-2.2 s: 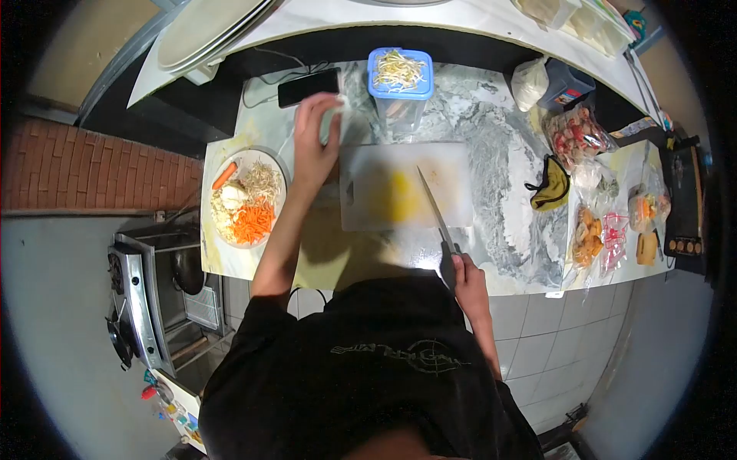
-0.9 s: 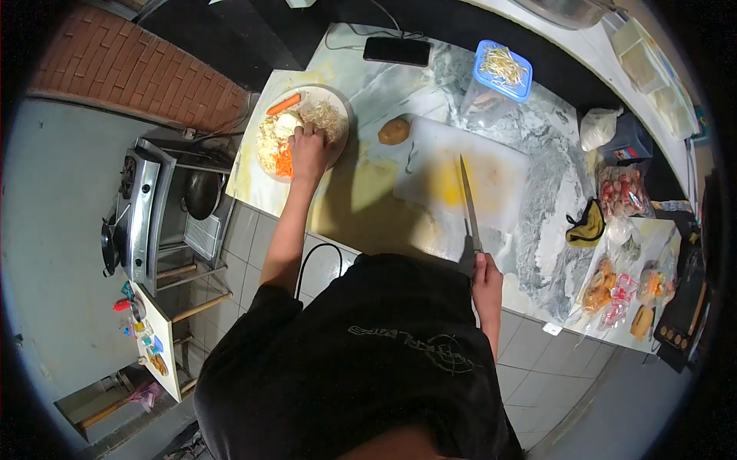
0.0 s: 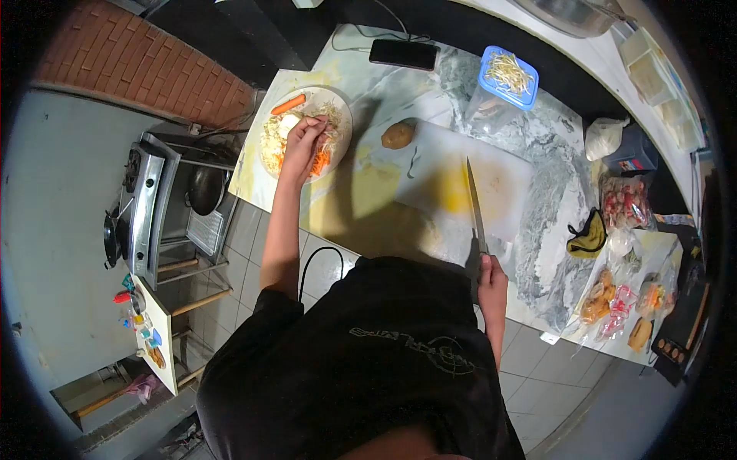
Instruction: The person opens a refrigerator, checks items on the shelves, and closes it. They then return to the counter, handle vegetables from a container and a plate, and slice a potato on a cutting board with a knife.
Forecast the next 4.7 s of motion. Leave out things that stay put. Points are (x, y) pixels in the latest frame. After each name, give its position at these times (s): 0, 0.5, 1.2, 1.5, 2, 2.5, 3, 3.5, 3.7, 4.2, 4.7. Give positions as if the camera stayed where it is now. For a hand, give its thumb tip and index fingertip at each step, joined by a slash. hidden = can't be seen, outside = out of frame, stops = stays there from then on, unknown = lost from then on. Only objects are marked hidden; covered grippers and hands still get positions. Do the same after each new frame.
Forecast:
large kitchen knife: (478, 217) (481, 223) (480, 230) (480, 231) (460, 224) (485, 230) (478, 225) (474, 223) (472, 224) (473, 218) (486, 227)
peeled yellow potato piece: (456, 176) (456, 176) (465, 178) (469, 177) (469, 177) (471, 177) (463, 173) stops
left hand: (320, 122)/(321, 124) (425, 167)/(428, 159) (462, 184)/(473, 171) (460, 188)/(469, 172) (420, 169)/(434, 156) (467, 184)/(474, 169) (459, 180)/(463, 171) (454, 180)/(463, 177) (456, 180)/(464, 177) (457, 179)/(464, 177) (469, 122)/(466, 115)
right hand: (487, 253)/(481, 259) (486, 261)/(481, 271) (483, 266)/(479, 271) (484, 267)/(482, 265) (469, 253)/(470, 257) (489, 266)/(484, 274) (482, 260)/(478, 265) (477, 258)/(476, 259) (476, 258)/(476, 259) (480, 251)/(481, 253) (488, 266)/(484, 270)

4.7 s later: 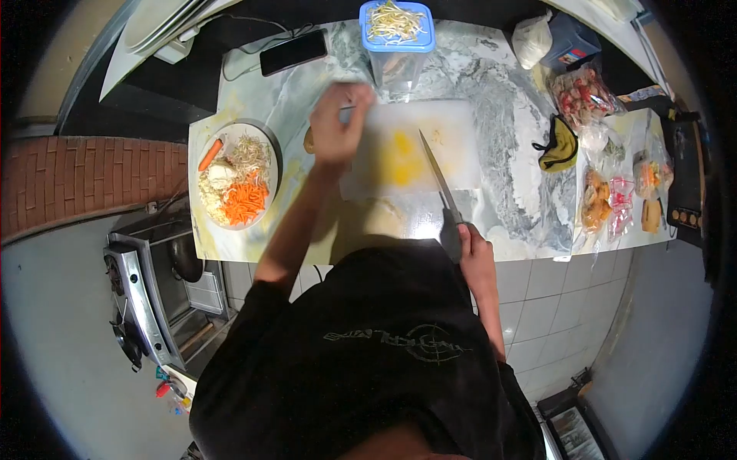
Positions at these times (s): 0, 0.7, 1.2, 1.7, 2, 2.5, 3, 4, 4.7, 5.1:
large kitchen knife: (444, 186) (438, 183) (426, 189) (435, 202) (442, 201) (448, 189) (454, 186) (459, 177) (451, 181) (460, 183)
left hand: (368, 94)/(362, 89) (317, 15)/(324, 13) (321, 181)/(319, 174) (396, 173)/(394, 154) (405, 157)/(403, 145) (378, 160)/(373, 150) (404, 150)/(404, 134) (400, 148)/(403, 133) (412, 141)/(427, 118) (413, 145)/(433, 117)
right hand: (462, 225)/(461, 229) (459, 218)/(459, 228) (445, 225)/(454, 223) (453, 237)/(464, 234) (459, 236)/(471, 234) (463, 228)/(469, 230) (468, 225)/(471, 232) (473, 217)/(472, 226) (470, 212)/(456, 224) (477, 212)/(466, 228)

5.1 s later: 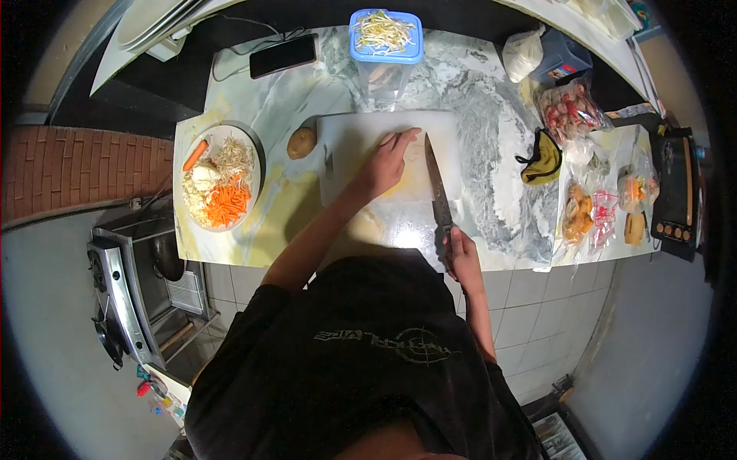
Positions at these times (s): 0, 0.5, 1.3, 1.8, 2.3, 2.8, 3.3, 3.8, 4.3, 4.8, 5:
left hand: (396, 155)/(416, 128) (396, 154)/(417, 132) (406, 144)/(417, 121) (399, 147)/(414, 129) (400, 152)/(408, 133) (396, 149)/(402, 140) (399, 155)/(402, 145) (409, 152)/(404, 135) (395, 144)/(399, 141) (396, 153)/(413, 140) (397, 152)/(415, 138)

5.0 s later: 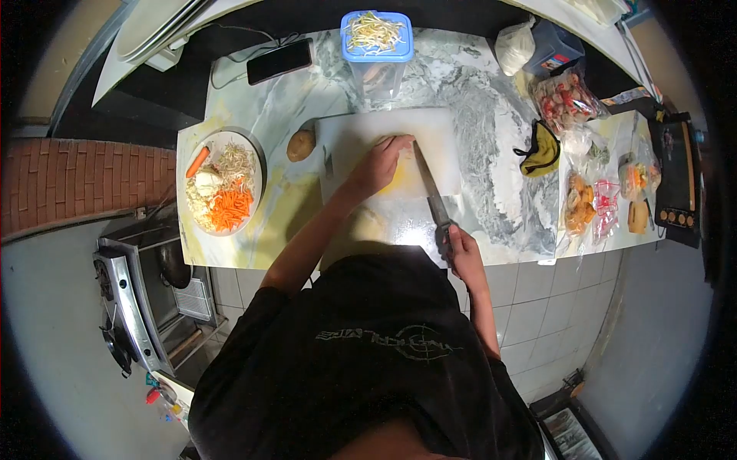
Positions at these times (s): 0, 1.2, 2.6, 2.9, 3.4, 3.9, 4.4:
large kitchen knife: (433, 195) (432, 199) (427, 210) (425, 210) (423, 208) (424, 203) (408, 211)
peeled yellow potato piece: hidden hidden (396, 155) (395, 156) (387, 154) (378, 152) (378, 152)
left hand: (395, 149)/(411, 135) (399, 162)/(412, 139) (399, 162)/(406, 142) (403, 163)/(405, 145) (389, 164)/(389, 148) (351, 179)/(339, 158) (354, 175)/(346, 157)
right hand: (454, 220)/(444, 237) (452, 224)/(442, 241) (448, 235)/(439, 253) (445, 233)/(437, 251) (445, 232)/(436, 250) (448, 230)/(438, 251) (437, 240)/(427, 261)

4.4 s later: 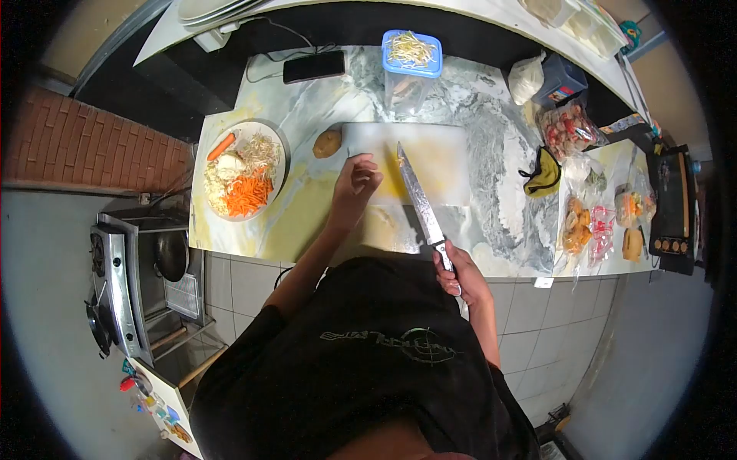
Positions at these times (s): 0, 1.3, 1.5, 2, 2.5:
large kitchen knife: (424, 210) (439, 217) (439, 213) (440, 205) (459, 202)
left hand: (378, 172)/(371, 157) (395, 185)/(406, 173) (394, 168)/(404, 163) (398, 162)/(404, 159) (390, 162)/(404, 160)
right hand: (449, 238)/(438, 260) (456, 255)/(466, 260) (456, 250)/(469, 256) (458, 241)/(471, 247) (471, 240)/(483, 244)

